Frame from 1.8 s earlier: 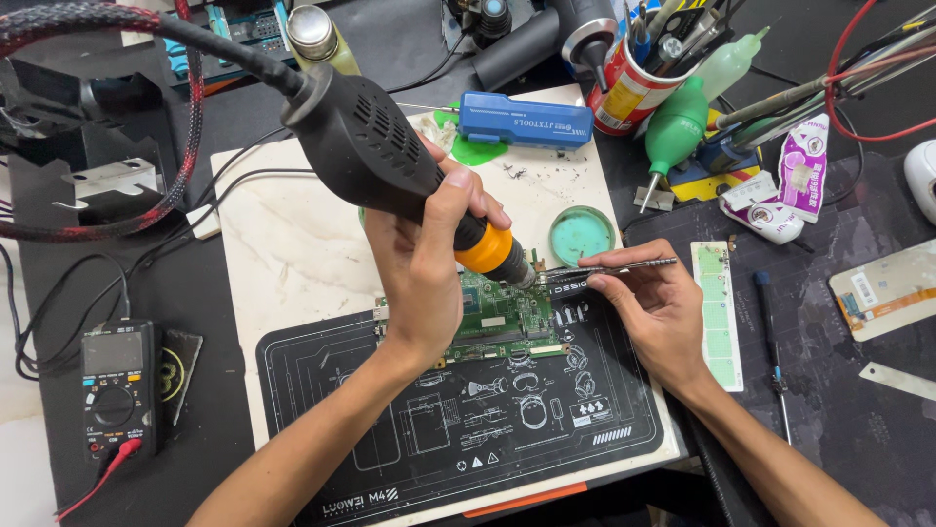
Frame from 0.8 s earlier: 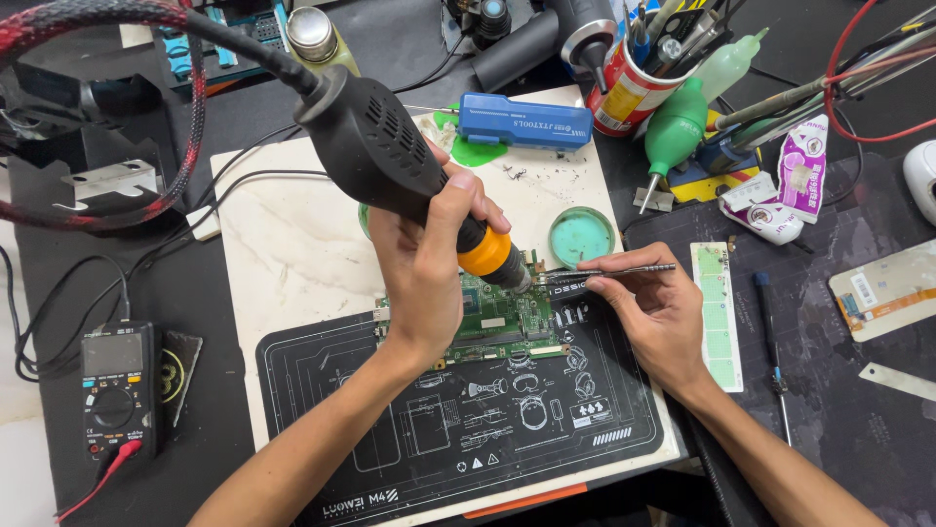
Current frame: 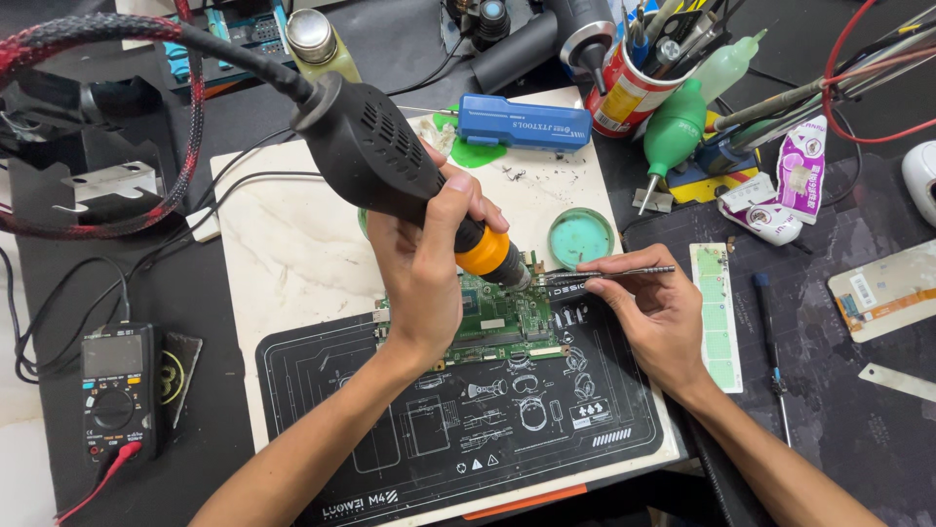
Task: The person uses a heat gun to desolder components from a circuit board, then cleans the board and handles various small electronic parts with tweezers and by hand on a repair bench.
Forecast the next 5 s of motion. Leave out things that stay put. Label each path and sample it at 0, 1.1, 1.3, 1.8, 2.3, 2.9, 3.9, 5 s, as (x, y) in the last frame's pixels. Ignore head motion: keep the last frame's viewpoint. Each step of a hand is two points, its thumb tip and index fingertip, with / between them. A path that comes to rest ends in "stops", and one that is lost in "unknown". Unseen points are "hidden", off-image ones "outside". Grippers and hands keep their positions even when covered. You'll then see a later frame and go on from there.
metal tweezers: (607, 274) (602, 275) (602, 276) (603, 277) (604, 276) (604, 276) (601, 276) (622, 260)
right hand: (597, 284)/(607, 267) (594, 287)/(603, 271) (594, 288)/(605, 271) (594, 288)/(604, 271) (595, 288)/(606, 271) (595, 288)/(605, 271) (594, 287)/(603, 272) (616, 271)/(631, 255)

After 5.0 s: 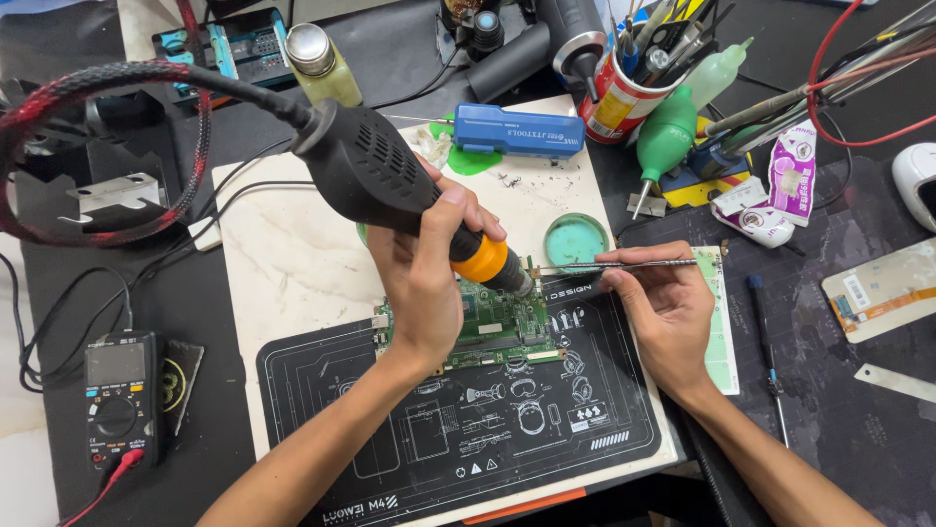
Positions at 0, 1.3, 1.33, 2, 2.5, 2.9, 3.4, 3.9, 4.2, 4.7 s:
metal tweezers: (619, 265) (598, 277) (598, 277) (598, 279) (599, 279) (598, 279) (599, 279) (599, 278) (614, 270) (620, 265)
right hand: (614, 276)/(628, 260) (591, 290)/(599, 273) (590, 290)/(599, 274) (591, 291)/(599, 275) (592, 289)/(600, 275) (591, 290)/(599, 275) (592, 290)/(599, 274) (592, 290)/(600, 274) (606, 281)/(620, 263) (614, 274)/(631, 257)

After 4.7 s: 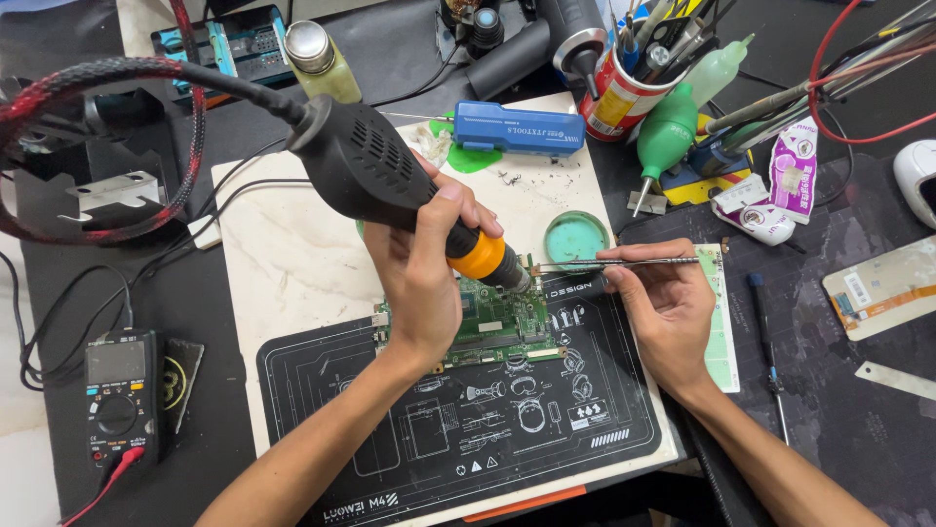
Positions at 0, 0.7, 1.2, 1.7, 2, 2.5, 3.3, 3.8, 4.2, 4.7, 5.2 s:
metal tweezers: (620, 263) (621, 267) (622, 265) (604, 273) stops
right hand: (614, 272)/(630, 256) (612, 275)/(628, 259) (616, 272)/(632, 258) (594, 286)/(604, 267) stops

